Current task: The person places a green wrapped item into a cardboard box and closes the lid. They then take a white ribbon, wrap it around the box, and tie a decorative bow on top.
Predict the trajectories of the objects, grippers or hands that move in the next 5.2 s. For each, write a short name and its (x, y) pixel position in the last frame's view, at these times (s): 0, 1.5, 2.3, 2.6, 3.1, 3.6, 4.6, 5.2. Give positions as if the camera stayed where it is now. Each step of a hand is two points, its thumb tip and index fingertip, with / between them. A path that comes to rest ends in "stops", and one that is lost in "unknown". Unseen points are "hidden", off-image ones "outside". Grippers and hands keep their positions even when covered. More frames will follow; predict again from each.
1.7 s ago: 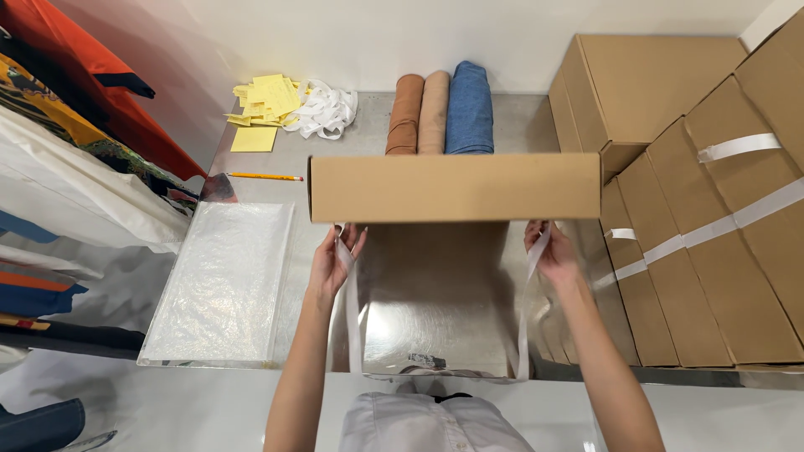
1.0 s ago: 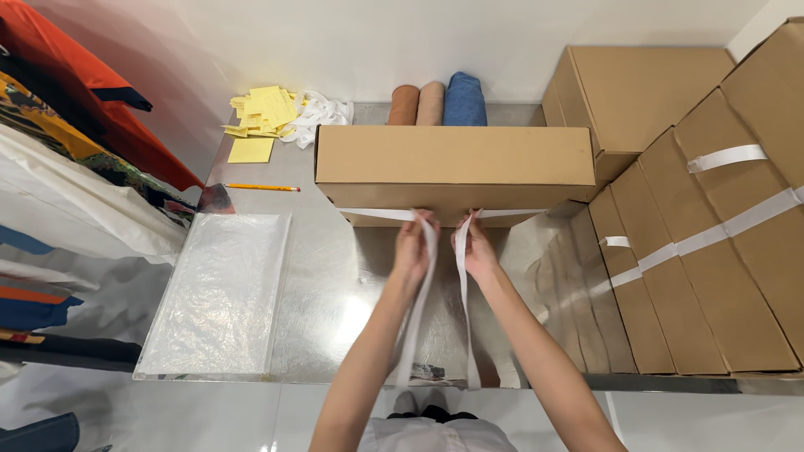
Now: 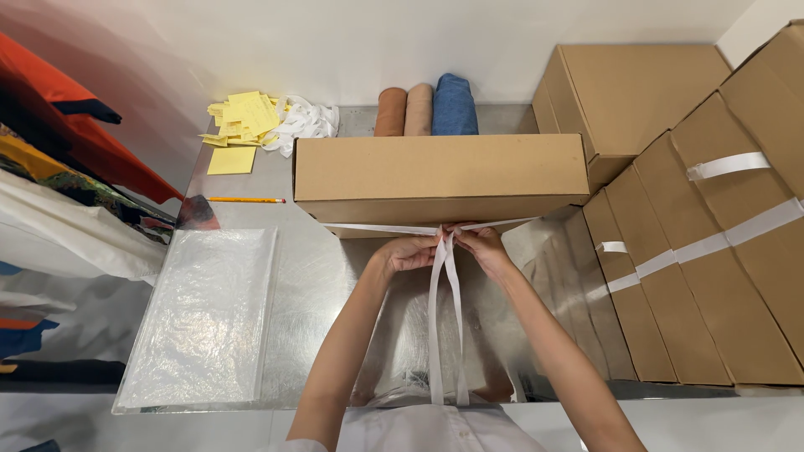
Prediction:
long white ribbon: (445, 241) (440, 237) (442, 235) (439, 232) (434, 224) (433, 232) stops
left hand: (445, 229)/(452, 239) (445, 220)/(435, 229) (444, 215)/(427, 227) (444, 219)/(426, 229) (441, 217)/(423, 227) (438, 221)/(421, 233) (433, 261)/(435, 239) (420, 250)/(429, 248)
right hand: (448, 224)/(447, 225) (519, 284)/(512, 296) (557, 307)/(564, 310) (468, 255)/(469, 244) (437, 223)/(444, 228) (437, 231)/(443, 237) (438, 229)/(446, 233) (439, 226)/(446, 231)

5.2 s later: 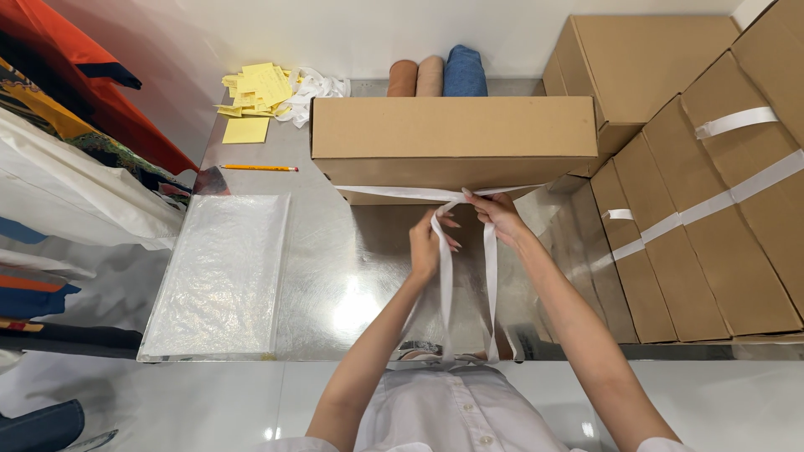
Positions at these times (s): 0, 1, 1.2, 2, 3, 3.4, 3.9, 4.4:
long white ribbon: (455, 201) (441, 196) (439, 194) (441, 196) (448, 224) (452, 186) (458, 181) (460, 183)
left hand: (442, 217)/(451, 215) (433, 188)/(443, 187) (431, 185)/(439, 184) (430, 188)/(442, 183) (481, 156)/(481, 157) (462, 102)/(455, 104) (464, 84)/(460, 86) (463, 98)/(455, 82)
right hand: (462, 193)/(469, 198) (439, 214)/(441, 218) (447, 215)/(447, 224) (449, 213)/(446, 220) (440, 211)/(443, 210) (438, 216)/(442, 217) (439, 219)/(445, 224) (444, 224)/(446, 218)

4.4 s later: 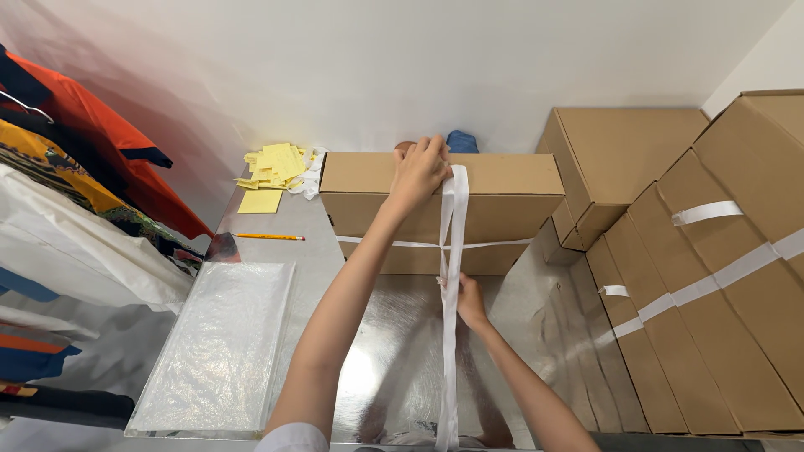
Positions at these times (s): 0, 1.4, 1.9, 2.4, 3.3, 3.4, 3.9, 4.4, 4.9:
flat brown cardboard box: (440, 208) (440, 208) (439, 211) (439, 215) (436, 184) (435, 184) (456, 212) (421, 260) (438, 257)
long white ribbon: (451, 246) (453, 248) (454, 250) (458, 255) (427, 218) (427, 221) (423, 261) (382, 275) (452, 292)
left hand: (451, 172)/(442, 159) (459, 175)/(461, 170) (458, 180)/(454, 161) (447, 235)/(452, 168) (358, 203)/(351, 152) (363, 212)/(353, 156) (363, 259)/(359, 183) (369, 295)/(380, 217) (422, 326)/(446, 282)
right hand: (438, 285)/(440, 278) (439, 283)/(444, 279) (455, 287)/(465, 281) (465, 293)/(462, 283) (524, 250)/(513, 246) (523, 248)/(513, 246) (521, 236)/(515, 238) (510, 195)/(495, 204) (459, 174)/(465, 172)

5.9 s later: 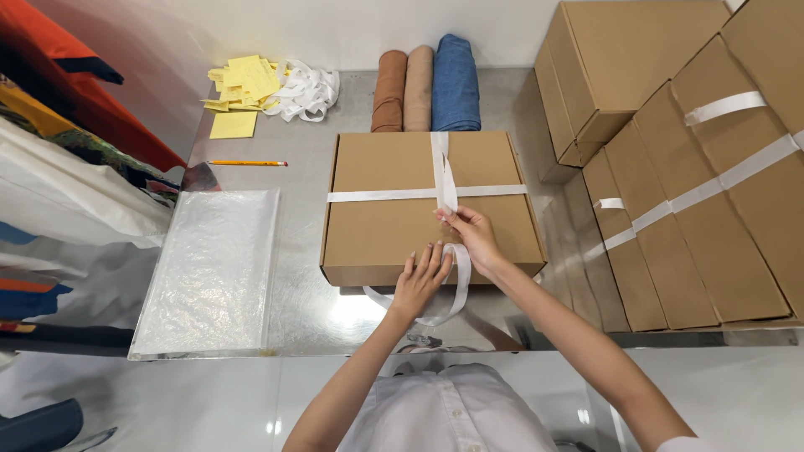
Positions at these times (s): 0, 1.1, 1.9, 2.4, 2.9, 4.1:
long white ribbon: (446, 196) (441, 212) (432, 209) (430, 208) (429, 206) (422, 204)
left hand: (434, 267)/(450, 254) (437, 215)/(440, 209) (433, 203)/(433, 198) (430, 198)/(429, 195) (431, 198)/(429, 196) (424, 201)/(423, 203)
right hand: (441, 209)/(438, 208) (445, 233)/(442, 227) (422, 282)/(416, 291) (427, 225)/(426, 222) (458, 172)/(452, 176) (448, 181)/(447, 184)

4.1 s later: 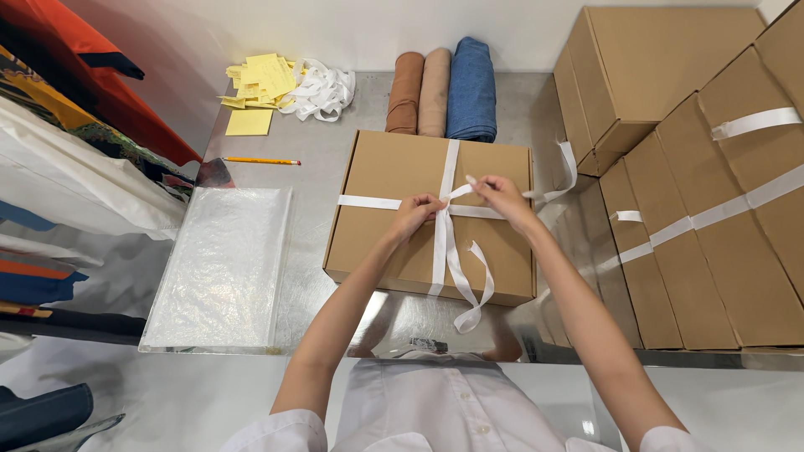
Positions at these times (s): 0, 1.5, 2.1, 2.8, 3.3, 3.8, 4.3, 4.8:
left hand: (447, 205)/(446, 206) (443, 205)/(442, 207) (438, 205)/(437, 206) (417, 206)/(415, 206) (376, 201)/(375, 216) (279, 164)/(288, 170) (363, 189)/(356, 176) (404, 201)/(401, 221)
right hand: (473, 186)/(472, 189) (460, 220)/(459, 207) (442, 213)/(441, 215) (459, 201)/(460, 195) (464, 199)/(465, 192) (459, 205)/(440, 206) stops

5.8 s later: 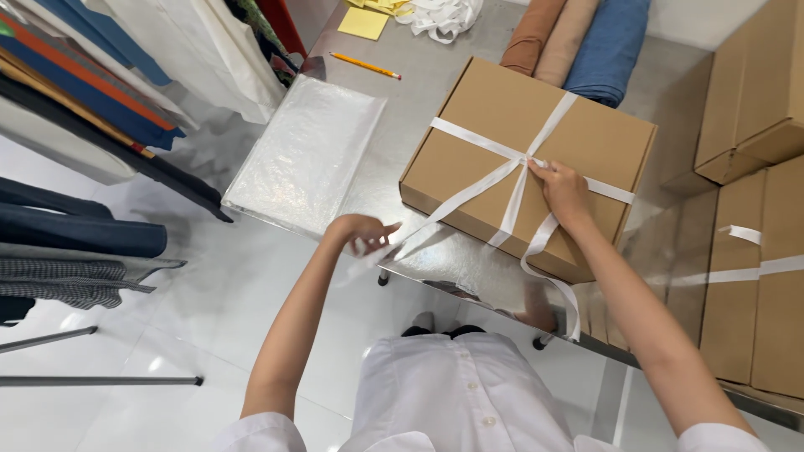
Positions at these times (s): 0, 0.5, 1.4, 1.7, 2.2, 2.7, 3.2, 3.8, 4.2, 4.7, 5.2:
left hand: (403, 223)/(386, 246) (479, 210)/(486, 213) (516, 148)/(518, 154) (509, 121)/(517, 122) (516, 112)/(515, 119) (524, 116)/(524, 115) (523, 123)/(524, 121) (524, 127)/(520, 118) (519, 127)/(523, 126) (523, 157)/(543, 148) (526, 150)/(538, 146)
right hand: (546, 172)/(526, 164) (547, 172)/(526, 166) (547, 176)/(525, 166) (545, 176)/(525, 166) (541, 180)/(521, 169) (542, 181)/(522, 169) (543, 180)/(523, 168) (543, 180)/(523, 168) (543, 180)/(522, 168) (547, 172)/(552, 157) (564, 185)/(560, 190)

